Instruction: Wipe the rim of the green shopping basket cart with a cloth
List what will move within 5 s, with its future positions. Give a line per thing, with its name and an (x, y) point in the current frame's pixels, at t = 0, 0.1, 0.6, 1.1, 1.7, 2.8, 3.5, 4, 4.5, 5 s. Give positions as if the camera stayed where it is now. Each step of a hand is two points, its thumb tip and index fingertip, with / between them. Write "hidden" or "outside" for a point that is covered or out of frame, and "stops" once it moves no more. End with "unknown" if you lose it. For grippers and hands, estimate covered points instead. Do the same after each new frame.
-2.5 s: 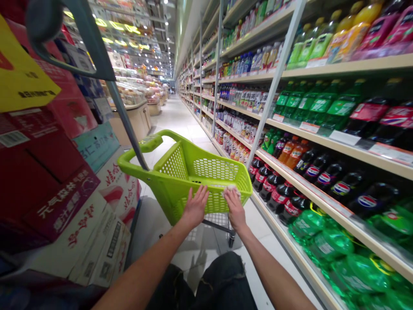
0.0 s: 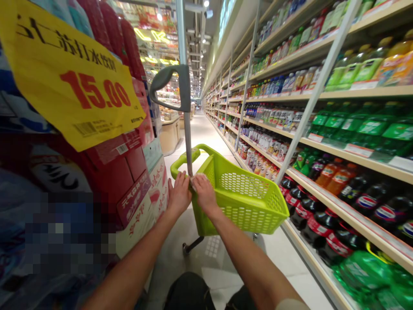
green shopping basket cart: (227, 195) (228, 194) (226, 194) (229, 194) (231, 194) (241, 194) (238, 195) (233, 192) (227, 194) (225, 195)
small white cloth: (196, 178) (209, 184) (223, 191) (246, 196) (265, 201) (217, 185) (229, 195) (252, 199) (223, 181) (204, 180)
left hand: (187, 191)/(189, 177) (190, 191)/(194, 178) (208, 202)/(212, 186) (212, 203)/(217, 187) (218, 204)/(221, 189) (206, 191)/(209, 180) (212, 201)/(212, 185) (227, 201)/(225, 187) (219, 187)/(222, 175) (206, 184)/(207, 178)
right hand: (199, 186)/(194, 178) (214, 192)/(207, 184) (225, 202)/(219, 194) (255, 205)/(247, 196) (269, 210)/(261, 198) (220, 192)/(212, 185) (236, 205)/(226, 191) (256, 206)/(248, 193) (228, 190)/(225, 172) (247, 192)/(247, 177)

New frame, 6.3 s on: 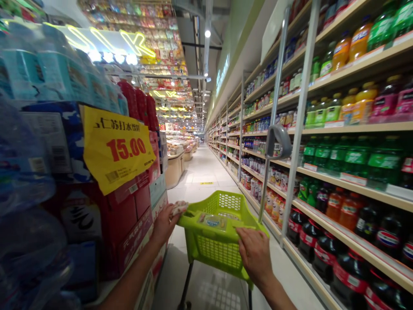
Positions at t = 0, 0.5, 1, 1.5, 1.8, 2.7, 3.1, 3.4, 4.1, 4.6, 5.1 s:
small white cloth: (179, 208) (182, 215) (206, 211) (210, 212) (237, 222) (239, 228) (220, 221) (191, 213) (226, 226) (261, 222) (273, 227)
left hand: (181, 214)/(182, 207) (184, 217)/(186, 210) (209, 215)/(208, 209) (216, 214)/(218, 211) (232, 223)/(235, 217) (231, 235)/(235, 229) (214, 227)/(218, 222) (192, 220)/(195, 214) (229, 241)/(227, 216) (221, 239)/(218, 220) (229, 239)/(229, 222)
right hand: (242, 238)/(236, 230) (246, 236)/(241, 229) (254, 236)/(252, 220) (261, 237)/(264, 219) (262, 238)/(264, 220) (262, 241)/(264, 222) (241, 235)/(238, 220) (244, 238)/(240, 223) (228, 234)/(223, 216) (268, 222)/(261, 219) (269, 233)/(263, 219)

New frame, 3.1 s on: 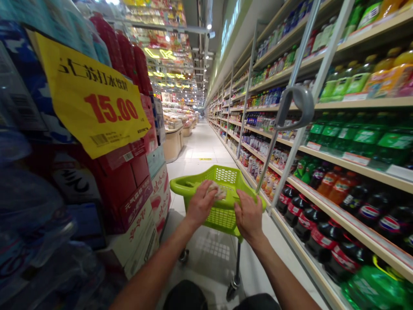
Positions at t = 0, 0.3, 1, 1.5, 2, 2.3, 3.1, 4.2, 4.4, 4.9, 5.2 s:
green shopping basket cart: (216, 198) (216, 198) (220, 198) (219, 198) (222, 198) (225, 197) (226, 195) (223, 192) (224, 193) (229, 191) (228, 194)
small white cloth: (217, 191) (189, 184) (223, 196) (257, 194) (268, 198) (244, 196) (234, 191) (210, 183) (199, 183) (229, 193) (220, 194)
left hand: (211, 197)/(215, 192) (189, 190)/(192, 184) (225, 209)/(224, 188) (217, 207)/(215, 191) (225, 208)/(226, 193) (228, 206)/(230, 192) (234, 202)/(237, 185) (206, 189)/(213, 183) (202, 183)/(205, 179) (232, 202)/(239, 196) (222, 201)/(228, 194)
right hand: (237, 204)/(236, 192) (239, 207)/(236, 194) (224, 203)/(221, 187) (264, 194)/(257, 192) (264, 204)/(260, 191) (249, 204)/(240, 194) (237, 198)/(240, 180) (236, 194)/(235, 185) (236, 196)/(235, 187) (251, 193)/(251, 184) (254, 200)/(249, 192)

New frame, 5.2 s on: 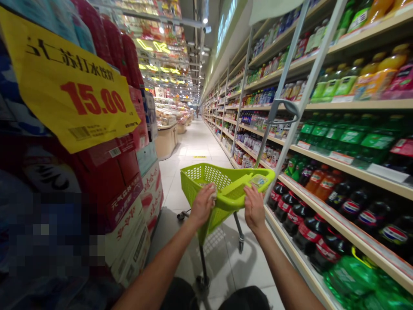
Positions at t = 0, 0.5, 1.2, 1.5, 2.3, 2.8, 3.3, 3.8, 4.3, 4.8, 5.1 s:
green shopping basket cart: (219, 191) (215, 198) (218, 200) (223, 203) (232, 210) (235, 213) (236, 209) (228, 209) (225, 206) (221, 208) (222, 210)
small white cloth: (212, 191) (208, 193) (232, 194) (208, 193) (178, 198) (200, 201) (229, 202) (241, 206) (309, 204) (266, 209) (246, 234)
left hand: (214, 198)/(219, 192) (214, 199)/(219, 192) (227, 204)/(234, 197) (208, 203)/(216, 195) (180, 205)/(186, 196) (193, 210)/(201, 203) (218, 210)/(227, 202) (238, 214)/(240, 197) (220, 220)/(221, 198) (210, 223)/(212, 202) (211, 228)/(214, 205)
right hand: (245, 197)/(240, 189) (254, 205)/(249, 196) (245, 206)/(242, 200) (243, 210)/(241, 203) (247, 218)/(245, 208) (246, 220)/(247, 209) (255, 214)/(254, 202) (247, 215)/(245, 202) (300, 212)/(301, 197) (271, 223)/(261, 212) (257, 244)/(247, 237)

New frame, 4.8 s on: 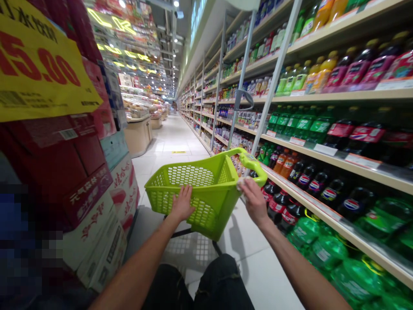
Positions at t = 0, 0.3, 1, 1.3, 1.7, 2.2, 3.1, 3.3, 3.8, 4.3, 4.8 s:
green shopping basket cart: (201, 191) (203, 192) (204, 193) (206, 193) (209, 195) (211, 192) (216, 193) (217, 192) (218, 192) (216, 188) (213, 189)
small white cloth: (241, 183) (225, 208) (258, 179) (236, 206) (227, 209) (217, 192) (169, 194) (165, 216) (166, 213) (183, 192) (199, 202)
left hand: (191, 206)/(192, 186) (193, 210)/(194, 189) (196, 210)/(198, 189) (198, 211)/(201, 189) (190, 211)/(193, 191) (183, 211)/(184, 191) (149, 211)/(156, 194) (145, 212)/(151, 191) (147, 208)/(156, 192) (166, 206)/(175, 192) (178, 204)/(188, 191)
right hand: (246, 194)/(237, 187) (235, 215)/(226, 210) (258, 198)/(250, 187) (243, 214)/(234, 205) (233, 213)/(224, 205) (222, 205)/(214, 198) (174, 211)/(166, 205) (163, 222)/(156, 218) (167, 218)/(159, 213) (187, 210)/(179, 204) (203, 210)/(194, 204)

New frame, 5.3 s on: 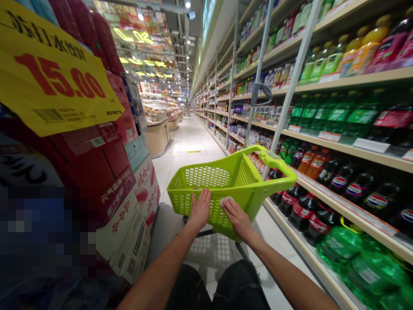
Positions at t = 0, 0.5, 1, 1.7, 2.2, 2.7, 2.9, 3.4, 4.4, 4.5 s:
green shopping basket cart: (226, 191) (224, 191) (221, 189) (224, 191) (224, 188) (222, 192) (223, 192) (234, 194) (234, 189) (234, 188)
small white cloth: (225, 202) (240, 188) (261, 197) (291, 171) (248, 179) (237, 178) (252, 174) (231, 184) (213, 187) (202, 188)
left hand: (204, 207)/(212, 191) (219, 210)/(227, 192) (230, 208)/(237, 190) (215, 208)/(218, 189) (217, 209)/(219, 189) (203, 209)/(207, 189) (199, 210)/(201, 190) (199, 212)/(198, 192) (187, 209)/(189, 192) (191, 204)/(193, 187)
right hand: (229, 210)/(221, 203) (244, 209)/(236, 201) (271, 205)/(260, 196) (291, 181)/(282, 171) (258, 188)/(247, 181) (246, 185)/(236, 180) (248, 184)/(239, 178) (232, 194)/(223, 190) (217, 196)/(208, 188) (209, 198)/(200, 187)

